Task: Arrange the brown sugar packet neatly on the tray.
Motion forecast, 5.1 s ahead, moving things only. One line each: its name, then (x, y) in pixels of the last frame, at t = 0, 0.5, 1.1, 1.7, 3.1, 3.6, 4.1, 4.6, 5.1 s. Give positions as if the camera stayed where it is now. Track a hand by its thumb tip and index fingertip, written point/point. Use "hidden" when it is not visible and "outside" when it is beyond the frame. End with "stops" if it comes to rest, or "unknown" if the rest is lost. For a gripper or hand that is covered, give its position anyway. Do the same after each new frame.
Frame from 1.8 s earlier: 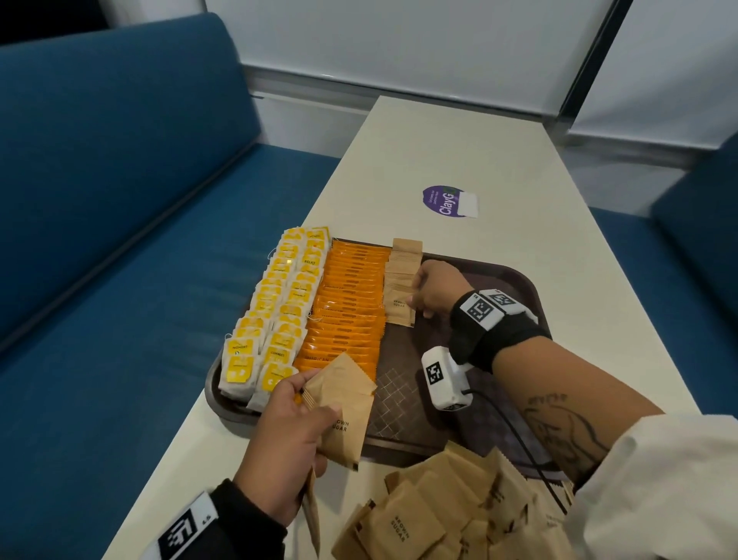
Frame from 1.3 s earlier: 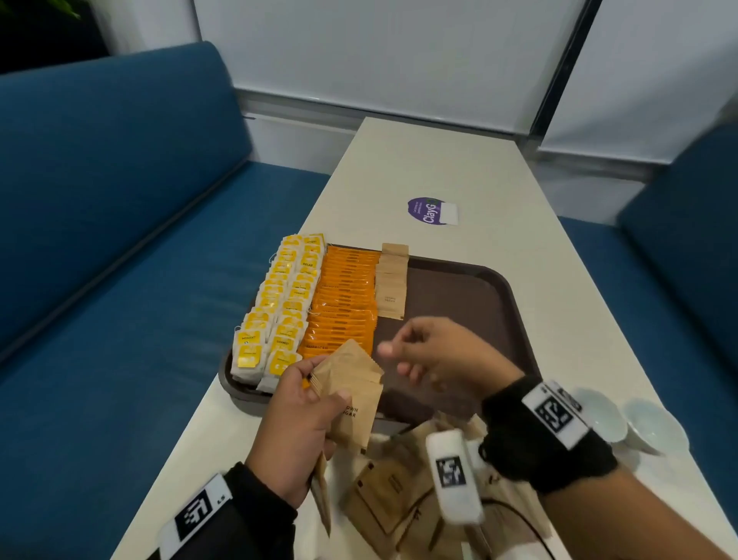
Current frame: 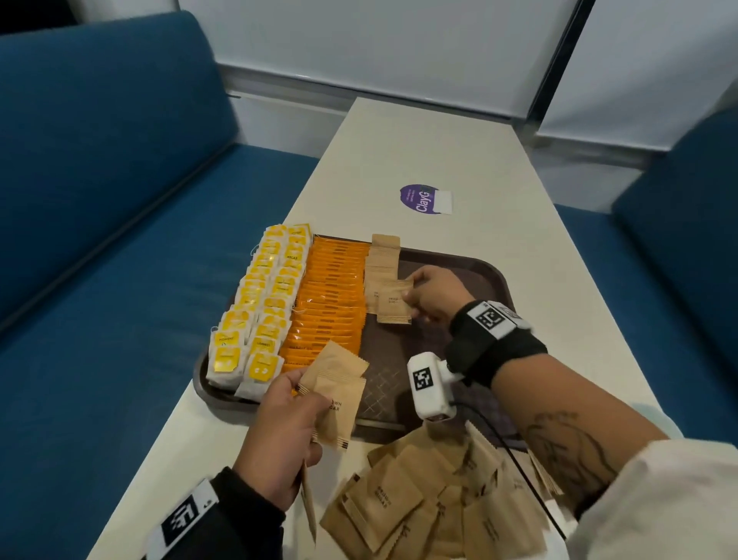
brown sugar packet: (394, 303) (381, 304) (379, 308) (379, 308) hidden hidden hidden hidden hidden
brown sugar packet: (339, 409) (339, 409) (368, 398) (406, 317) (379, 313) (379, 313) hidden hidden hidden
brown sugar packet: (334, 364) (333, 367) (334, 373) (331, 387) (355, 386) (401, 325) (380, 319) stops
brown sugar packet: (308, 502) (306, 505) (324, 528) (301, 521) (314, 526) (310, 504) (302, 491) (312, 469) (358, 431)
left hand: (325, 395)/(329, 366) (327, 396)/(322, 366) (355, 386)/(352, 381) (315, 389)/(326, 389) (337, 389)/(346, 395) (325, 373)/(331, 383) (313, 377)/(319, 377) (320, 356)/(326, 359) (322, 344)/(347, 358)
right hand: (405, 297)/(404, 288) (385, 294)/(397, 294) (377, 411)/(390, 401) (416, 311)/(418, 312) (367, 394)/(376, 395) (410, 308)/(410, 309) (385, 302)/(391, 303) (348, 373)/(369, 352) (365, 437)/(374, 430)

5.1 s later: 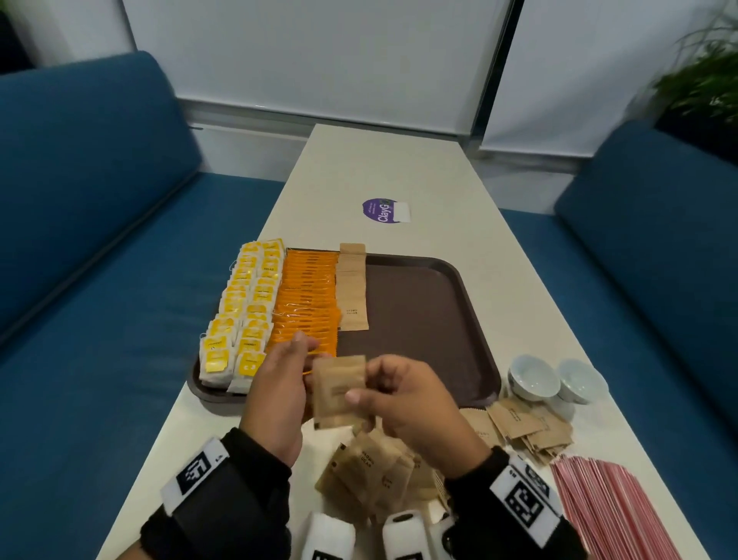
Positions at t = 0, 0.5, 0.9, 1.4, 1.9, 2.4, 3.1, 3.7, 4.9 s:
brown sugar packet: (339, 391) (375, 321) (361, 317) (355, 320) (355, 320) (355, 320) (355, 320) (355, 320) hidden
pile of brown sugar packets: (378, 476) (378, 476) (378, 476) (378, 476) (432, 476) (411, 493) (399, 480) (425, 480) (425, 480)
stack of brown sugar packets: hidden hidden hidden hidden hidden hidden hidden (400, 421) (313, 377)
brown sugar packet: hidden hidden hidden hidden hidden hidden hidden (428, 390) (357, 326)
left hand: (303, 329)/(325, 338) (314, 374)/(325, 369) (328, 396)/(330, 378) (359, 433)/(353, 391) (377, 491)/(406, 423) (380, 510)/(402, 401) (383, 477)/(391, 424) (431, 429)/(428, 394) (336, 384)/(339, 357)
right hand: (346, 400)/(352, 392) (387, 311)/(383, 316) (371, 312)/(371, 313) (379, 289)/(381, 293) outside/(407, 491) (402, 535)/(419, 402) (393, 478)/(394, 428) (412, 435)/(408, 378) (363, 316)/(364, 308)

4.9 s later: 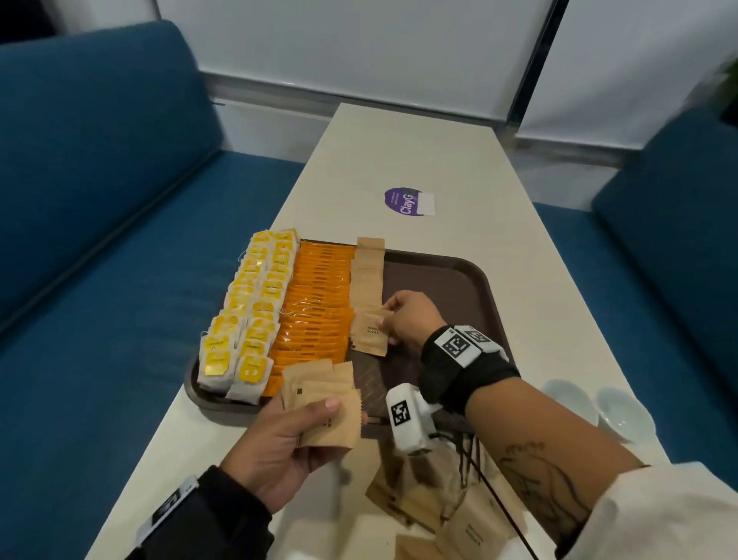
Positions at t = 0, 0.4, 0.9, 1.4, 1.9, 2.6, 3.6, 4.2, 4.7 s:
stack of brown sugar packets: (317, 395) (310, 394) (305, 399) (311, 405) (312, 398) (297, 401) (304, 429) (295, 407) (271, 386)
brown sugar packet: (330, 418) (321, 415) (331, 418) (358, 430) (384, 330) (366, 342) stops
brown sugar packet: hidden hidden hidden hidden (328, 410) (311, 410) (361, 451) (348, 415) (319, 389)
left hand: (342, 408)/(348, 372) (334, 423)/(335, 373) (332, 420)/(334, 374) (341, 422)/(341, 383) (343, 408)/(341, 371) (328, 413)/(325, 374) (330, 440)/(334, 395) (328, 425)/(324, 378) (306, 405)/(299, 360)
right hand: (377, 321)/(379, 312) (367, 321)/(380, 308) (336, 367)/(351, 347) (356, 449)/(362, 429) (394, 334)/(394, 328) (370, 335)/(383, 331) (347, 457)/(366, 414) (355, 414)/(365, 398) (345, 360)/(340, 369)

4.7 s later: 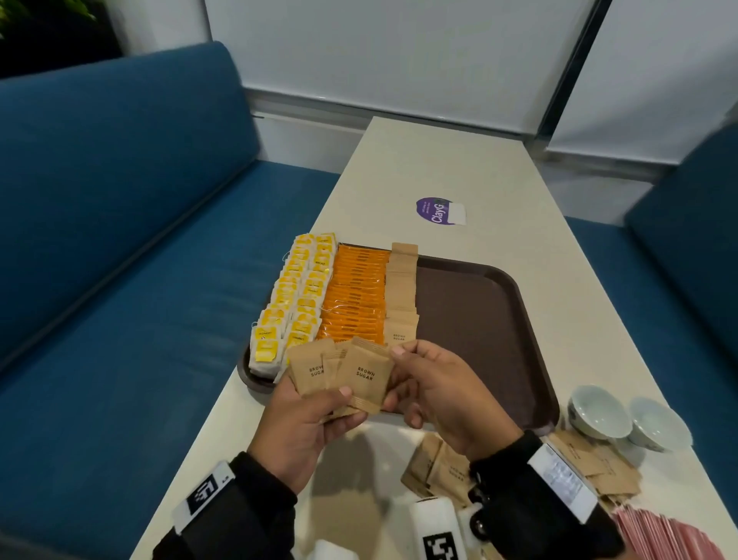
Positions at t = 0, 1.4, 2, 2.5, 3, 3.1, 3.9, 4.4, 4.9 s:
stack of brown sugar packets: (318, 372) (308, 378) (339, 392) (347, 397) (347, 401) (346, 403) (348, 427) (345, 420) (335, 404)
brown sugar packet: (363, 376) (398, 346) (406, 347) hidden hidden hidden hidden hidden hidden
brown sugar packet: hidden (341, 381) (381, 400) (413, 352) (397, 354) stops
brown sugar packet: hidden hidden hidden (340, 386) (340, 390) (340, 390) (382, 426) (425, 374) (411, 359)
brown sugar packet: hidden hidden hidden hidden hidden hidden hidden (354, 411) (343, 395)
left hand: (351, 391)/(344, 351) (323, 374)/(320, 346) (362, 391)/(367, 364) (350, 389)/(351, 360) (352, 395)/(351, 365) (353, 396)/(350, 367) (390, 453)/(383, 398) (353, 419)/(354, 384) (340, 400)/(340, 374)
right hand: (387, 351)/(382, 359) (401, 336)/(413, 329) (380, 404)/(384, 399) (419, 350)/(420, 350) (403, 347)/(412, 339) (404, 346)/(415, 336) (379, 422)/(394, 416) (433, 373)/(433, 372) (417, 352)/(423, 343)

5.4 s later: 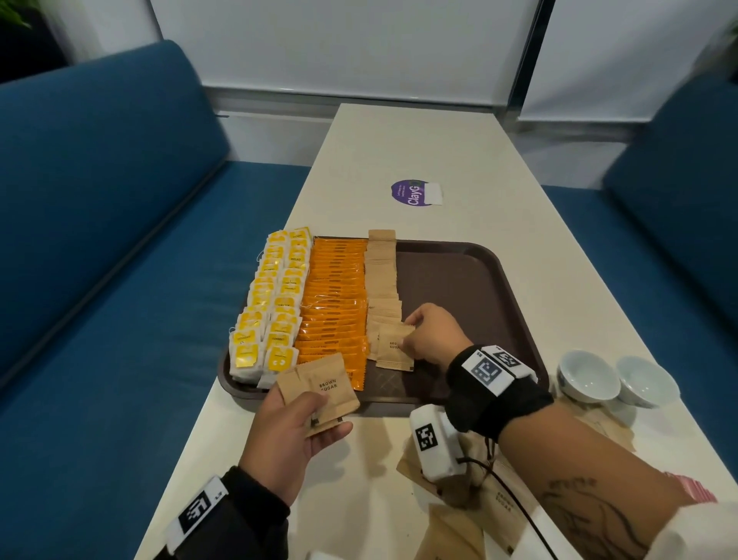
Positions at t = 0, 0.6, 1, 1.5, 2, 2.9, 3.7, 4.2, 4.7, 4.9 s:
stack of brown sugar packets: (318, 395) (321, 394) (324, 393) (327, 389) (326, 398) (297, 396) (302, 396) (311, 402) stops
brown sugar packet: (326, 387) (329, 385) (332, 385) (336, 382) (388, 358) (386, 362) (383, 353) (379, 348) hidden hidden
brown sugar packet: hidden hidden hidden hidden hidden hidden hidden (342, 404) (396, 355) (391, 360)
left hand: (326, 389)/(321, 362) (329, 389)/(323, 359) (332, 388)/(327, 361) (336, 384)/(329, 358) (343, 385)/(349, 366) (311, 384)/(319, 365) (305, 381)/(320, 362) (325, 376)/(345, 366) (308, 399)/(322, 379) (310, 402)/(320, 377)
right hand: (399, 344)/(404, 323) (389, 332)/(396, 310) (385, 343)/(405, 315) (381, 328)/(400, 305) (392, 351)/(397, 343) (402, 326)/(398, 310) (372, 353)/(388, 309) (346, 408)/(359, 380) (404, 357)/(408, 357) (397, 357)/(401, 354)

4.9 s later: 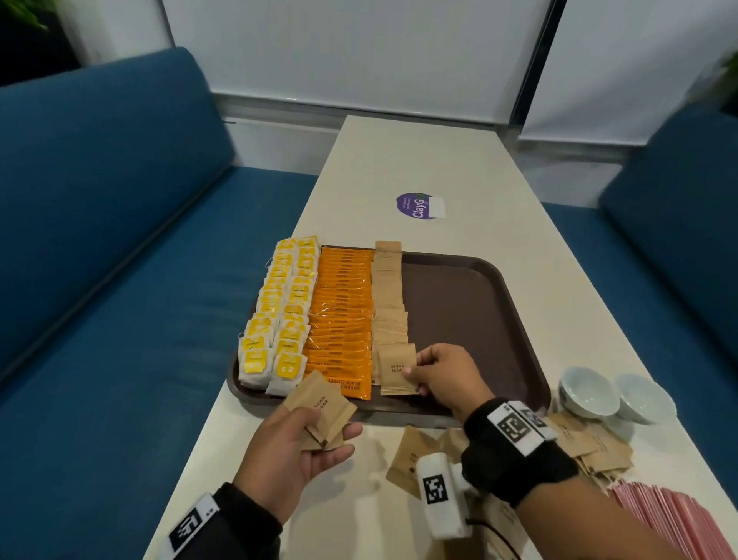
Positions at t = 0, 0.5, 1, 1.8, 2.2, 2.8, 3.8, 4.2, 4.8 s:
pile of brown sugar packets: (429, 464) (429, 464) (429, 464) (429, 464) (429, 464) (429, 464) (429, 464) (429, 464) outside
stack of brown sugar packets: (317, 412) (329, 411) (343, 434) hidden hidden hidden hidden hidden hidden
brown sugar packet: (322, 404) (332, 403) (368, 430) (390, 375) (389, 373) hidden hidden hidden hidden
brown sugar packet: hidden hidden hidden (329, 415) (352, 405) (398, 379) (403, 370) (392, 381) (399, 391)
left hand: (320, 409)/(329, 385) (331, 408)/(335, 386) (363, 431)/(366, 408) (327, 415)/(337, 389) (355, 419)/(357, 389) (346, 414)/(357, 395) (356, 418)/(363, 400) (357, 422)/(362, 399) outside/(431, 451)
right hand: (403, 367)/(407, 364) (396, 367)/(410, 344) (374, 430)/(380, 422) (398, 368)/(407, 362) (377, 388)/(384, 376) (407, 379)/(409, 371) (410, 373)/(412, 377) (401, 384)/(412, 384) (518, 506)/(525, 452)

